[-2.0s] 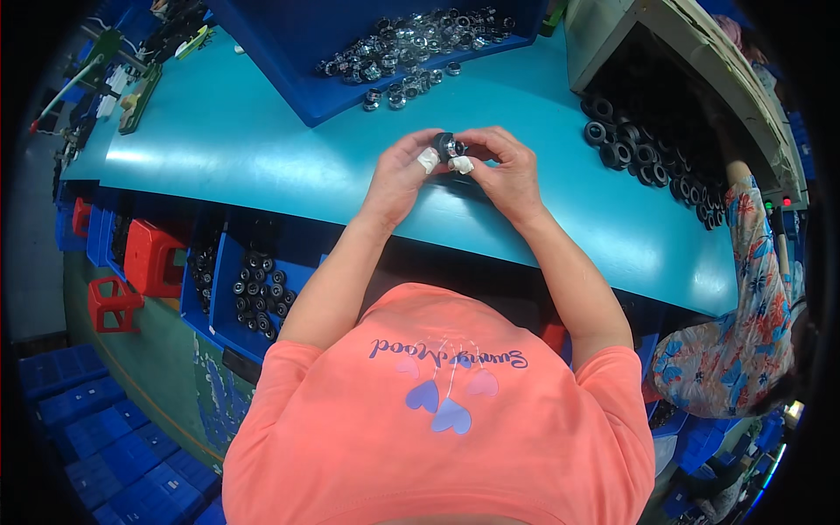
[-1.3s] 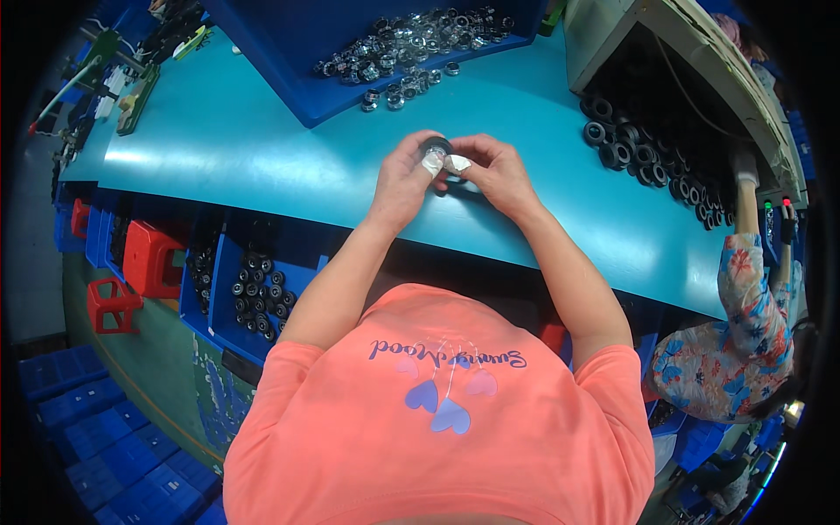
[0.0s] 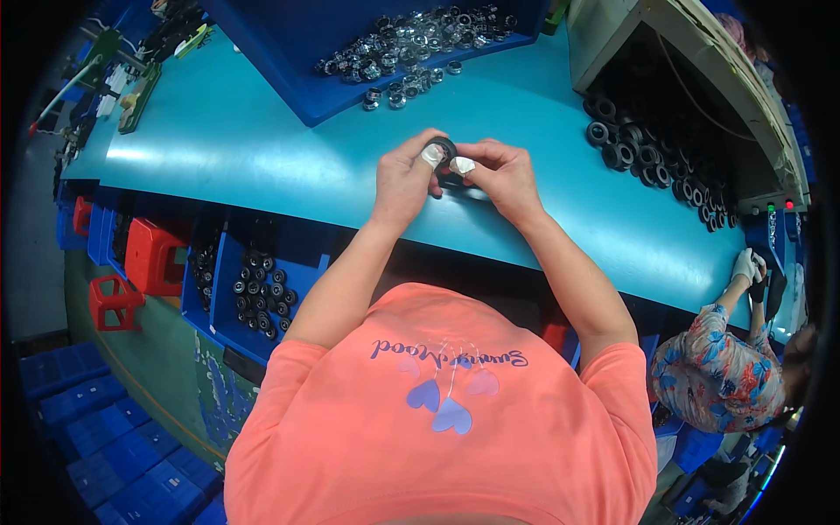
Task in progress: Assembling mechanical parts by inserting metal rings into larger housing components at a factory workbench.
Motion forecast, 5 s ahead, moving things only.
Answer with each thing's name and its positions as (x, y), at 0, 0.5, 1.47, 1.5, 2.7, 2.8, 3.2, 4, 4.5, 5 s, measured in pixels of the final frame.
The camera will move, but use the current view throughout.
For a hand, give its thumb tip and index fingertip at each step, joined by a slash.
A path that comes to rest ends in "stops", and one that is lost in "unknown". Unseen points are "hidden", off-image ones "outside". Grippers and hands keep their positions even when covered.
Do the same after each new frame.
left hand: (437, 149)/(449, 141) (446, 161)/(444, 126) (451, 173)/(457, 141) (452, 174)/(456, 139) (463, 172)/(454, 137) (461, 173)/(455, 141) (455, 172)/(448, 139) (454, 172)/(445, 131) (450, 171)/(440, 130) (447, 174)/(443, 141)

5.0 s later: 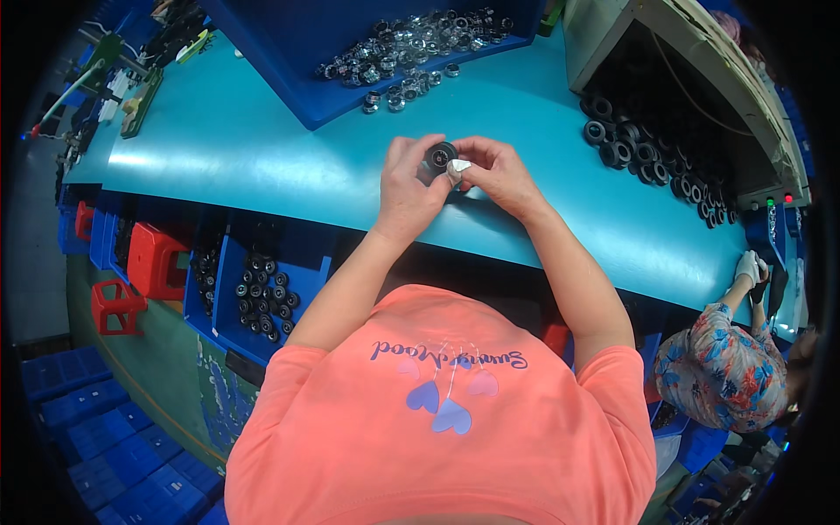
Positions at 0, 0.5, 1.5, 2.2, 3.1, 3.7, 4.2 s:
left hand: (445, 174)/(441, 141) (451, 176)/(444, 143) (453, 180)/(456, 151) (445, 180)/(449, 150) (453, 178)/(450, 142) (420, 147)/(454, 150) (433, 152)/(447, 155)
right hand: (456, 172)/(446, 153) (461, 161)/(448, 153) (456, 169)/(451, 155) (460, 175)/(455, 170) (465, 163)/(454, 159) (449, 185)/(440, 146) (449, 175)/(446, 143)

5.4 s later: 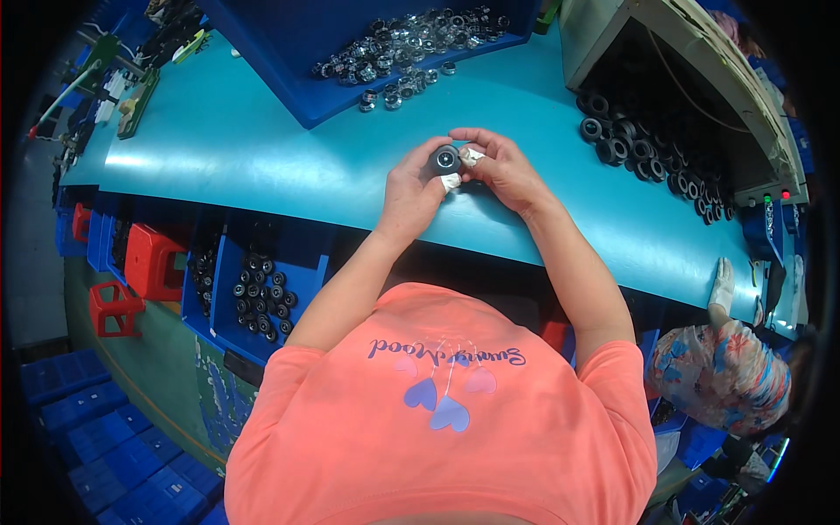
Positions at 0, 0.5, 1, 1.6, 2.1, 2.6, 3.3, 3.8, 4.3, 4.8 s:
black rubber tire ring: (445, 160) (449, 163) (358, 185) hidden hidden hidden hidden hidden hidden hidden
chrome metal hub: (445, 159) (450, 163) (360, 183) hidden hidden hidden hidden hidden hidden hidden
black rubber tire ring: (596, 104) (596, 104) (596, 104) (571, 96) (434, 151) (434, 154) (400, 144) (401, 143) (406, 145) (422, 146)
chrome metal hub: hidden hidden hidden hidden hidden hidden hidden (442, 79) (457, 142) (454, 152)
left hand: (451, 179)/(449, 144) (450, 182)/(453, 147) (375, 211)/(367, 175) (337, 231)/(329, 192) (445, 173)/(438, 132) (441, 172)/(439, 139) (376, 141)/(413, 128) (375, 139)/(416, 128) (379, 138)/(415, 127) (397, 146)/(420, 132)
right hand: (462, 153)/(449, 137) (457, 155)/(446, 138) (495, 140)/(490, 127) (576, 104)/(576, 93) (453, 156)/(434, 139) (452, 161)/(436, 140) (424, 97)/(423, 74) (432, 90)/(438, 74) (457, 133)/(440, 130) (440, 157)/(434, 148)

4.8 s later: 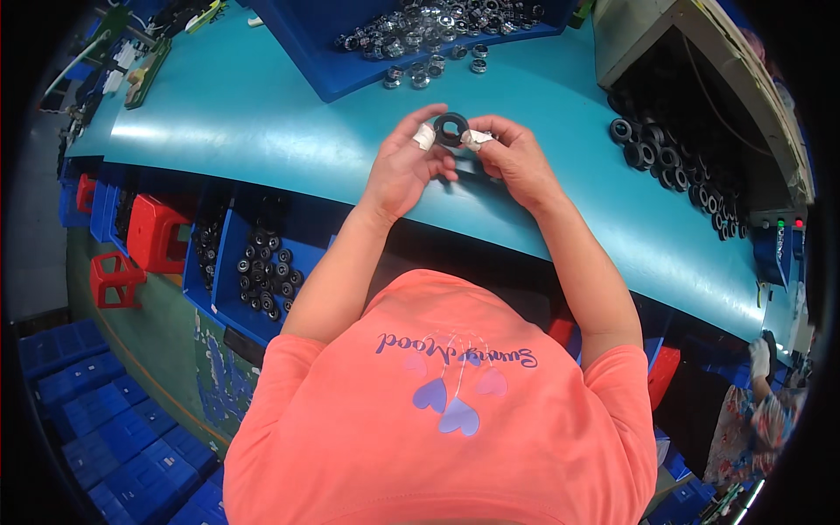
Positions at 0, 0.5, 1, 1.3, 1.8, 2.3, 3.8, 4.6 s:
chrome metal hub: (483, 139) (488, 132) (488, 123) (487, 132) (479, 153) (481, 153) (469, 137) (456, 142)
left hand: (424, 127)/(448, 115) (419, 130)/(442, 113) (411, 129)/(442, 112) (412, 129)/(443, 113) (426, 136)/(447, 115) (446, 146)/(450, 144) (419, 132)/(431, 134) (438, 140)/(448, 123)
right hand: (469, 143)/(462, 133) (474, 145)/(463, 122) (491, 128)/(476, 107) (487, 133)/(471, 120) (458, 160)/(454, 141) (457, 163)/(456, 152) (469, 154)/(463, 122) (461, 157)/(464, 135)

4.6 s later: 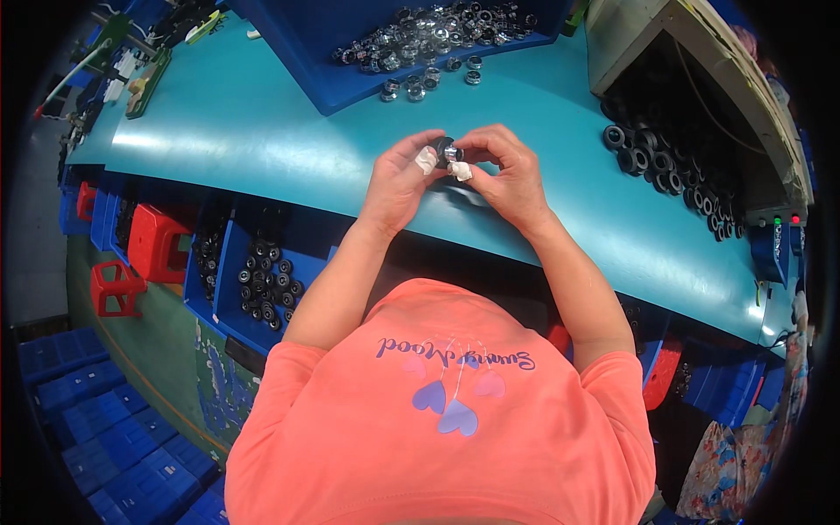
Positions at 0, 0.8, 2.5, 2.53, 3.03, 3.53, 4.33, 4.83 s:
black rubber tire ring: (441, 151) (434, 156) (446, 152) (448, 152) (449, 158) (451, 159) (451, 156) (459, 160)
left hand: (434, 152)/(443, 135) (438, 159)/(444, 144) (458, 169)/(455, 129) (459, 171)/(456, 130) (463, 177)/(461, 138) (464, 178)/(460, 138) (471, 178)/(462, 139) (471, 181)/(460, 142)
right hand: (457, 168)/(459, 147) (452, 171)/(447, 154) (465, 160)/(455, 146) (465, 161)/(455, 148) (467, 161)/(455, 149) (463, 160)/(456, 152) (473, 148)/(459, 145) (472, 160)/(464, 138)

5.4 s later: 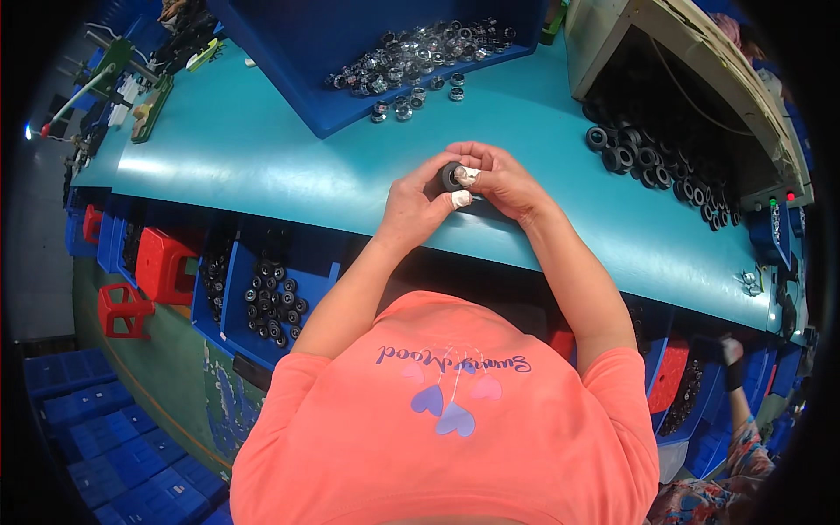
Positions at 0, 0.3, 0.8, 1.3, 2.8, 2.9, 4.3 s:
black rubber tire ring: (451, 176) (423, 176) (434, 174) (399, 185) hidden hidden hidden
chrome metal hub: (455, 176) (433, 174) (436, 172) (401, 184) hidden hidden hidden
left hand: (470, 199)/(463, 158) (443, 187)/(427, 163) (442, 188)/(434, 164) (409, 197)/(398, 168) (560, 198)/(569, 188) (560, 197)/(569, 187) (557, 190)/(565, 184)
right hand: (458, 175)/(445, 153) (448, 180)/(440, 160) (452, 181)/(440, 162) (464, 182)/(460, 163) (590, 42)/(596, 36) (590, 37)/(595, 32) (615, 28)/(623, 24)

